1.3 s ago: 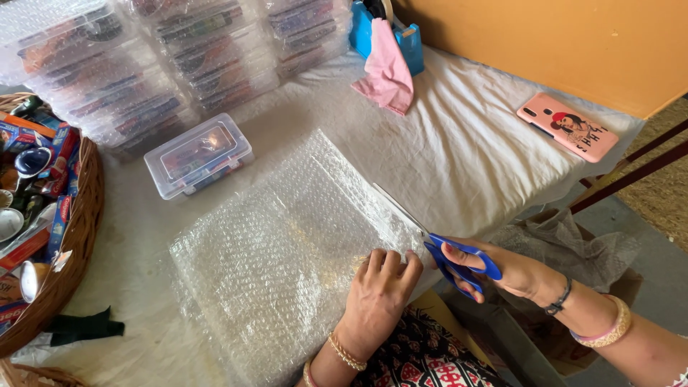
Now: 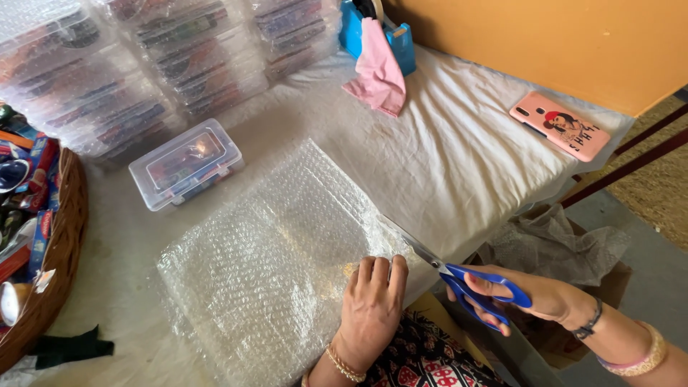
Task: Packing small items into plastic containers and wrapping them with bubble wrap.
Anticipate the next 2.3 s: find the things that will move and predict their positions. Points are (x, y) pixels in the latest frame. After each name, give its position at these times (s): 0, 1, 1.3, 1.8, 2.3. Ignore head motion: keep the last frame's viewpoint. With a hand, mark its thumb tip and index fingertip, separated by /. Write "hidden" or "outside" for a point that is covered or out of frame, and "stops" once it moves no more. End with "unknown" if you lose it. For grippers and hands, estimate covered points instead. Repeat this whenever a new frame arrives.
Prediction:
blue-handled scissors: (443, 268) (427, 251) (430, 255) (428, 251) (440, 261)
right hand: (472, 273)/(454, 305) (455, 249)/(431, 287) (459, 251)/(436, 292) (454, 250)/(434, 288) (467, 257)/(448, 296)

